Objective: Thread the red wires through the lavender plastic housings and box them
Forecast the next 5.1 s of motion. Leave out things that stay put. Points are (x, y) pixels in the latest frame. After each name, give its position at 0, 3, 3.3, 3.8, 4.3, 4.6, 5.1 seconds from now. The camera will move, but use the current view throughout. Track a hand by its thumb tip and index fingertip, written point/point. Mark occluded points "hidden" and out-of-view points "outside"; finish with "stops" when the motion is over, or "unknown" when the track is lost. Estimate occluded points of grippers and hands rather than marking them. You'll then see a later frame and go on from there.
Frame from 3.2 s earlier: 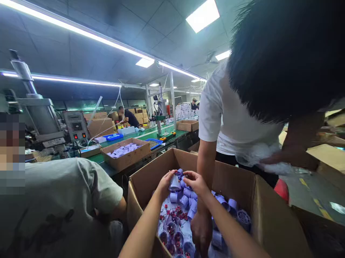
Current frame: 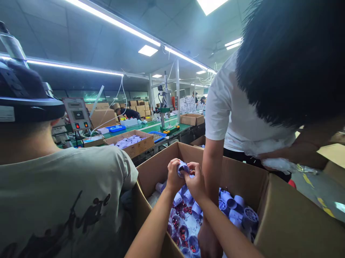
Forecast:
lavender plastic housing: (183, 169) (178, 183) hidden hidden hidden hidden hidden
red wire with small round component: hidden hidden hidden (194, 169) (197, 172) (202, 168) (199, 171)
left hand: (185, 170)/(180, 165) (182, 172)/(183, 176) (191, 195)/(191, 187) (196, 182)/(192, 187) (192, 175)/(191, 180) (189, 172)/(187, 177) (190, 174)/(186, 178)
right hand: (182, 171)/(184, 167) (183, 179)/(183, 182) (189, 166)/(187, 169) (192, 164)/(190, 167) (190, 168)/(191, 169) (195, 165)/(197, 165) (193, 166)/(196, 170)

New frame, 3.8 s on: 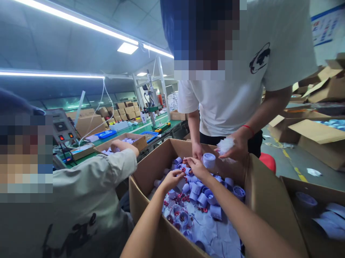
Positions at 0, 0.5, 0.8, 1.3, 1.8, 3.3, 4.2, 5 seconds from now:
red wire with small round component: (185, 162) (188, 164) (192, 160) (190, 163) (189, 164) (184, 165) (177, 178) (175, 173)
left hand: (188, 174)/(185, 179) (183, 168)/(183, 173) (180, 166)/(180, 171) (181, 168)/(179, 171) (178, 167)/(178, 164) (164, 166)/(166, 168) (168, 161)/(172, 170) (171, 162)/(172, 168)
right hand: (183, 158)/(182, 161) (181, 162)/(182, 163) (186, 158)/(187, 158) (185, 160)/(187, 162) (182, 161)/(184, 163) (186, 164)/(184, 163) (179, 182)/(175, 180) (176, 177)/(172, 176)

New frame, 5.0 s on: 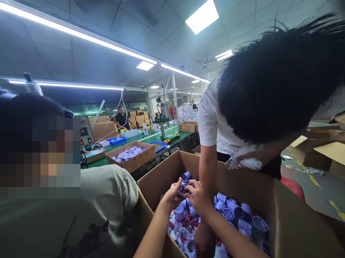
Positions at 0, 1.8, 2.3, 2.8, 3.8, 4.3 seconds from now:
lavender plastic housing: (184, 188) (189, 200) (188, 198) (190, 202) (187, 201) (185, 199)
left hand: (182, 176)/(182, 184) (191, 185)/(193, 194) (188, 187)/(190, 194) (194, 193)/(194, 198) (190, 191)/(190, 200) (186, 188)/(188, 197)
right hand: (187, 194)/(183, 193) (187, 196)/(188, 193) (184, 196)/(185, 194) (188, 200)/(190, 198) (187, 199)/(189, 198) (184, 197)/(184, 193)

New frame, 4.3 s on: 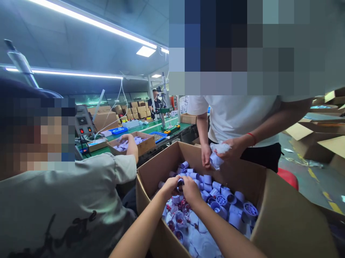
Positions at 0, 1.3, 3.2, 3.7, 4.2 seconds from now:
right hand: (179, 183)/(180, 180) (197, 187)/(199, 182) (201, 179)/(204, 182) (196, 172)/(197, 168) (256, 221)/(260, 199)

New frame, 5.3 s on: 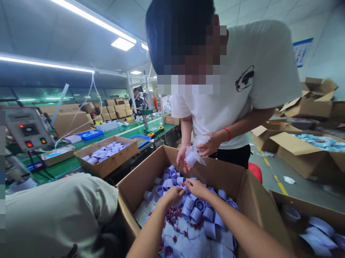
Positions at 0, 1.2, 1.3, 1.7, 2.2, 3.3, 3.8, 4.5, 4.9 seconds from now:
lavender plastic housing: hidden (171, 178) (172, 178) (174, 177) (178, 177) (180, 176) (181, 178) (182, 178) (183, 183)
red wire with small round component: (183, 185) (190, 172) (191, 170) (186, 174) (185, 176) (185, 176) (183, 178) hidden hidden
right hand: (181, 186)/(183, 187) (189, 165)/(188, 167) (190, 165)/(189, 166) (188, 173)/(184, 172) (184, 175)/(182, 173) (185, 174)/(182, 174) (182, 177)/(182, 176) (184, 177)/(182, 174) (188, 181)/(180, 176)

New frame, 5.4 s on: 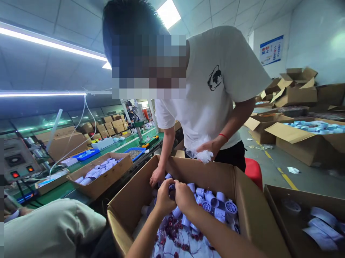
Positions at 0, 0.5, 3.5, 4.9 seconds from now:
left hand: (174, 197)/(175, 184) (172, 204)/(177, 191) (178, 219)/(178, 214) (174, 196)/(174, 196)

